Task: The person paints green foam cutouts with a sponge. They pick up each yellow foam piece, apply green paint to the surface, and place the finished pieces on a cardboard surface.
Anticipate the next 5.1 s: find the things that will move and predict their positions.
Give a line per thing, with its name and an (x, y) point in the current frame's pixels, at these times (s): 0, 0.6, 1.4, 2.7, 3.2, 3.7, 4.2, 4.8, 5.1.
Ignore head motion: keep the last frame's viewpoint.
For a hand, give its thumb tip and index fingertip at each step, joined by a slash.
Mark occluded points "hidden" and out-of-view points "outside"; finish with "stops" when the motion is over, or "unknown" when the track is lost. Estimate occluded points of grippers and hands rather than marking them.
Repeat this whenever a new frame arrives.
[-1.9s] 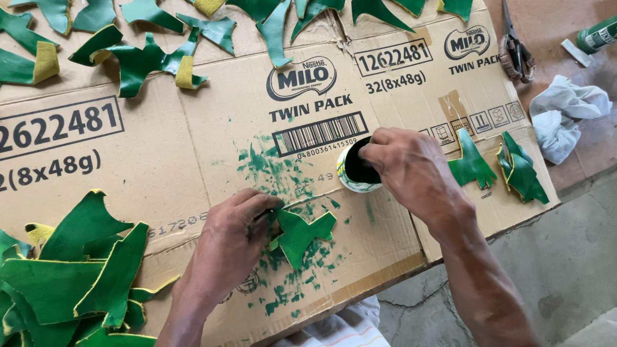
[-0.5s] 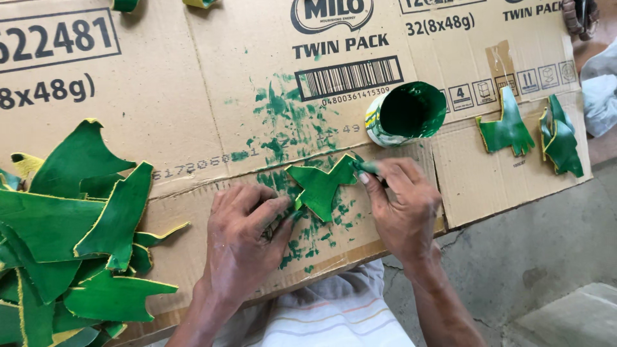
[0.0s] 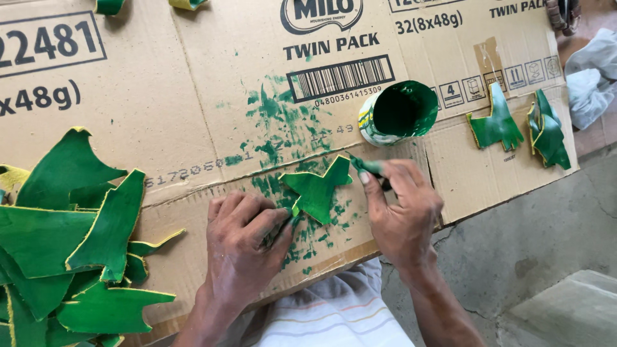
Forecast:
paint-soaked green sponge: (364, 166) (311, 201) (303, 206) (365, 190) (349, 185) (345, 168) (318, 177) (320, 249) (311, 183)
star-shaped green foam cutout: (317, 189) (308, 188) (306, 191) (318, 192) (318, 191) (315, 193) (311, 197) (318, 201) (312, 205)
right hand: (364, 176)/(370, 166) (315, 203)/(313, 192) (313, 206)/(308, 202) (367, 200)/(370, 190) (358, 193)/(360, 183) (345, 177)/(349, 166) (327, 184)/(325, 176) (329, 252)/(322, 243) (321, 190)/(317, 182)

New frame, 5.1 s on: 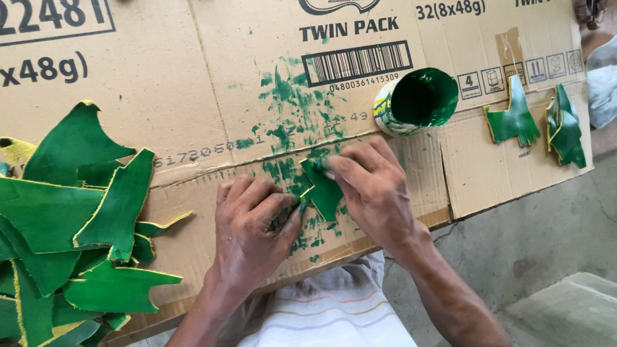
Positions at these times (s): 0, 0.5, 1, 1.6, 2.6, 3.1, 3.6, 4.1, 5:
paint-soaked green sponge: (322, 166) (341, 240) (362, 214) (476, 33) (470, 107) (301, 239) (244, 293) (371, 221) (422, 97)
star-shaped green foam cutout: (323, 188) (337, 189) (346, 166) outside outside stops
long narrow green foam cutout: (118, 209) (118, 209) (118, 209) (118, 209) (118, 209) (118, 209) (143, 192) (282, 172) (287, 175)
left hand: (299, 215)/(293, 203) (306, 212)/(302, 189) (309, 180)/(310, 154) (344, 0)/outside (380, 81)/(398, 22) (188, 248)/(164, 202) (128, 250)/(52, 194) (255, 209)/(245, 165) (267, 227)/(259, 181)
right hand: (332, 173)/(329, 165) (359, 248)/(352, 232) (373, 225)/(380, 205) (485, 49)/(504, 12) (483, 105)/(500, 77) (315, 240)/(319, 217) (258, 288)/(258, 272) (389, 227)/(395, 207) (435, 104)/(435, 97)

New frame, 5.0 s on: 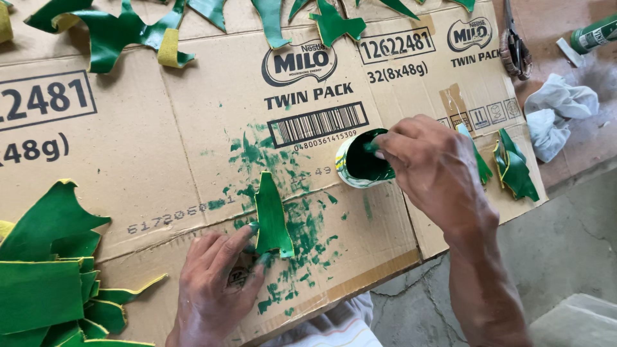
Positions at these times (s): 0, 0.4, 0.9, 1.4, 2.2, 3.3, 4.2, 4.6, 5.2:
paint-soaked green sponge: (371, 147) (309, 221) (278, 188) (268, 184) (288, 183) (328, 290) (349, 170) (435, 66) (453, 65)
long narrow green foam cutout: (272, 218) (274, 213) (275, 219) (276, 223) (278, 220) (292, 225) (278, 149) (350, 52) (383, 42)
left hand: (257, 267)/(248, 226) (256, 262)/(253, 239) (256, 264)/(249, 245) (255, 265)/(245, 242) (265, 268)/(242, 230) (263, 241)/(249, 207) (284, 182)/(248, 105) (327, 75)/(334, 18) (365, 49)/(379, 22)
right hand: (381, 151)/(380, 146) (321, 229)/(322, 217) (280, 196)/(280, 186) (274, 190)/(268, 179) (297, 191)/(292, 180) (340, 294)/(340, 283) (364, 179)/(369, 156) (443, 75)/(451, 50) (462, 71)/(466, 56)

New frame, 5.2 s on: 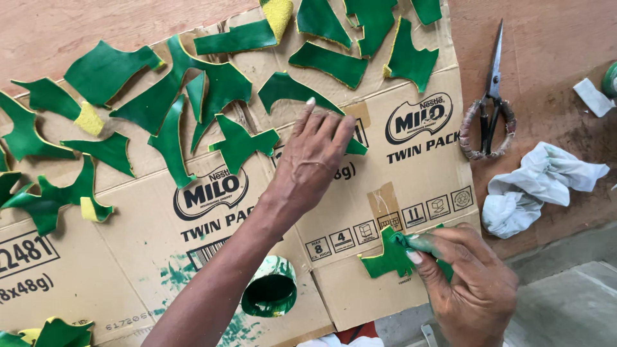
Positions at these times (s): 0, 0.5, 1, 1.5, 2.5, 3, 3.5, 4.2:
paint-soaked green sponge: (404, 241) (389, 246) (308, 299) outside outside outside outside (216, 323)
long narrow green foam cutout: (353, 145) (323, 126) stops
four-sided green foam cutout: outside outside outside outside outside outside outside (224, 346)
left hand: (329, 152)/(348, 120) (255, 170)/(261, 127) (237, 247)/(233, 219) outside outside outside outside outside
right hand: (412, 252)/(423, 235) (397, 255)/(408, 239) (317, 307)/(324, 290) outside outside outside outside (225, 326)/(217, 328)

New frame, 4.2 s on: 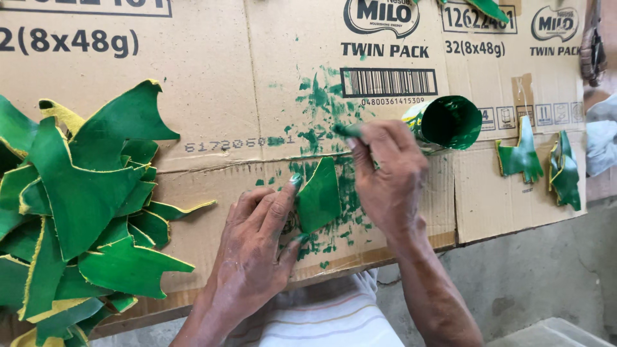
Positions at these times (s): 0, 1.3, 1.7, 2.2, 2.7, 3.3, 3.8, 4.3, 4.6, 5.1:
paint-soaked green sponge: (345, 130) (309, 254) (305, 190) (332, 168) (334, 267) (337, 230) (362, 219) (331, 223) (352, 274) (376, 248)
four-sided green foam cutout: (318, 197) (317, 202) (317, 202) (317, 202) (317, 202) (323, 206) (325, 211) (322, 208) (334, 203) (342, 208)
left hand: (292, 247)/(291, 180) (278, 245)/(263, 181) (266, 234)/(254, 180) (260, 234)/(258, 182) (272, 233)/(262, 181) (314, 258)/(285, 186) (315, 257)/(303, 185) (315, 251)/(286, 178) (296, 237)/(322, 183) (298, 209)/(341, 164)
right hand: (348, 143)/(351, 130) (328, 253)/(319, 240) (313, 198)/(312, 187) (340, 177)/(339, 166) (350, 270)/(341, 261) (352, 241)/(346, 231) (365, 228)/(363, 216) (348, 232)/(339, 221) (370, 282)/(367, 269) (390, 257)/(394, 244)

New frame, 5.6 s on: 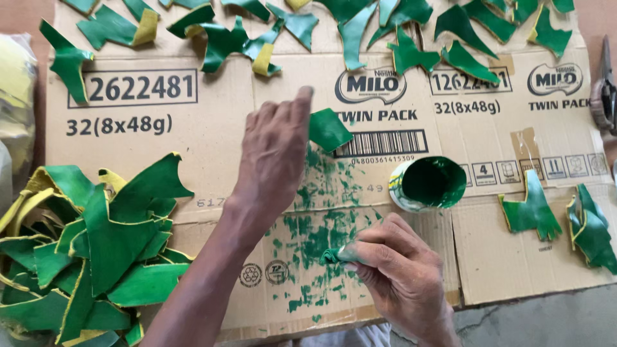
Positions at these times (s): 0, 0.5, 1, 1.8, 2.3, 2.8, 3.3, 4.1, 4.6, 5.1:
paint-soaked green sponge: (333, 255) (337, 238) (334, 228) (321, 244) (273, 270) (243, 292) (265, 286) (371, 314) (388, 310) (384, 297)
four-sided green foam cutout: (328, 130) (338, 112) (331, 79) (319, 59) stops
Y-shaped green foam cutout: (114, 243) (114, 243) (114, 243) (114, 243) (114, 243) (110, 187) (129, 183) (338, 202) (366, 188) (335, 230)
large hooked green foam cutout: (152, 188) (152, 188) (152, 188) (152, 188) (152, 188) (176, 183) (186, 168) (157, 185) stops
left hand: (284, 134)/(303, 84) (356, 137)/(308, 68) (322, 113)/(317, 29) (296, 151)/(305, 98) (174, 224)/(127, 190) (114, 236)/(88, 198) (119, 228)/(114, 188) (307, 204)/(305, 182) (372, 200)/(370, 186) (325, 209)/(336, 187)
right hand: (344, 261)/(347, 248) (344, 246)/(352, 228) (341, 236)/(348, 220) (329, 247)/(337, 229) (285, 272)/(286, 254) (252, 296)/(256, 281) (276, 292)/(281, 276) (379, 317)/(394, 301) (392, 314)/(408, 299) (390, 303)/(405, 283)

